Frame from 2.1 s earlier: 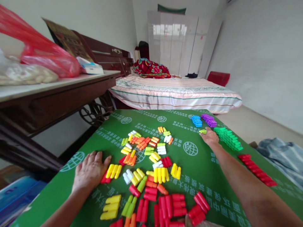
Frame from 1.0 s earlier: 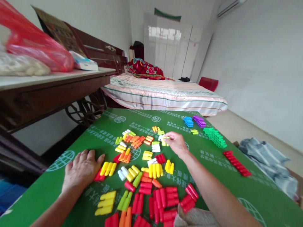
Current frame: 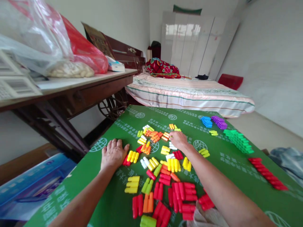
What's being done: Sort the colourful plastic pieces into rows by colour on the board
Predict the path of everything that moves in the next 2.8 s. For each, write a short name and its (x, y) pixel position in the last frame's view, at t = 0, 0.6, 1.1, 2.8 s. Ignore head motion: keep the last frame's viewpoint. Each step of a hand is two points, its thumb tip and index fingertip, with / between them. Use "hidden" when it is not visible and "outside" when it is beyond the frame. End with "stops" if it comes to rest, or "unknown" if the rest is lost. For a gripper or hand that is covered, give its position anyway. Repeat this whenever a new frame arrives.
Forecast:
lime green plastic piece: hidden (175, 137) (184, 145) (184, 145)
right hand: (171, 139)/(168, 138) (173, 138)/(173, 140) (136, 144)/(135, 145) (170, 128)/(170, 127)

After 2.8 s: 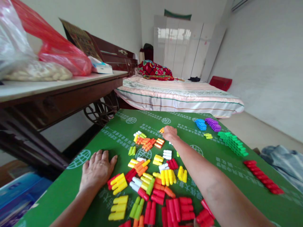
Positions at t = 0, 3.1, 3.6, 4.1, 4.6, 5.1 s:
lime green plastic piece: (164, 131) (209, 138) (210, 138) (210, 137) (211, 137) (212, 140)
right hand: (164, 134)/(164, 133) (207, 138)/(216, 129) (208, 139)/(217, 132) (209, 138)/(217, 130) (209, 139)/(218, 130) (206, 147)/(207, 140)

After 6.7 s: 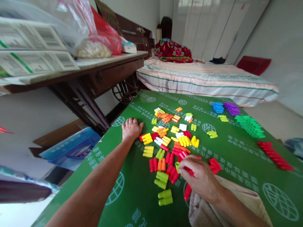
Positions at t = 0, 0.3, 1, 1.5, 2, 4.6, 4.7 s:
lime green plastic piece: (178, 168) (181, 166) (184, 170) (191, 158) (212, 144) (224, 120) (224, 120)
right hand: (181, 167)/(182, 174) (185, 164)/(183, 170) (183, 175)/(184, 165) (190, 161)/(194, 157) (208, 146)/(215, 147) (221, 120)/(228, 122) (222, 120)/(229, 121)

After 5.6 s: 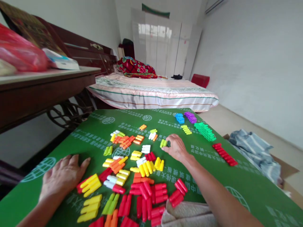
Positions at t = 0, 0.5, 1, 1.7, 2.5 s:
lime green plastic piece: (164, 144) (192, 137) stops
right hand: (164, 148)/(167, 143) (190, 138)/(194, 140) (189, 137)/(194, 138) (189, 137)/(195, 136) (163, 138)/(159, 136)

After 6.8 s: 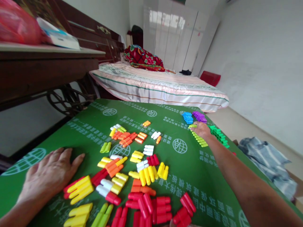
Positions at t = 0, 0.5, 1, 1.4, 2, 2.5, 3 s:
lime green plastic piece: (122, 129) (122, 129) (122, 129) (120, 133) (115, 142) (95, 186) outside
white plastic piece: (116, 127) (116, 127) (116, 127) (116, 127) (109, 145) (90, 181) (92, 212)
right hand: (190, 128)/(193, 125) (193, 124)/(195, 126) (142, 136)/(140, 135) (120, 135)/(121, 133) (115, 148)/(114, 144) (95, 191)/(94, 187) outside

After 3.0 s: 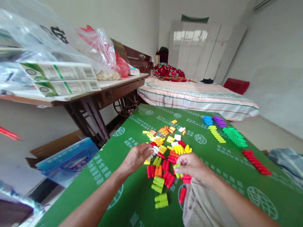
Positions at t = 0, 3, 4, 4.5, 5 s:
lime green plastic piece: (178, 170) (216, 129) (214, 130) stops
lime green plastic piece: (151, 131) (151, 131) (176, 137) (187, 140) (196, 144)
right hand: (174, 171)/(177, 168) (214, 129)/(218, 129) unknown

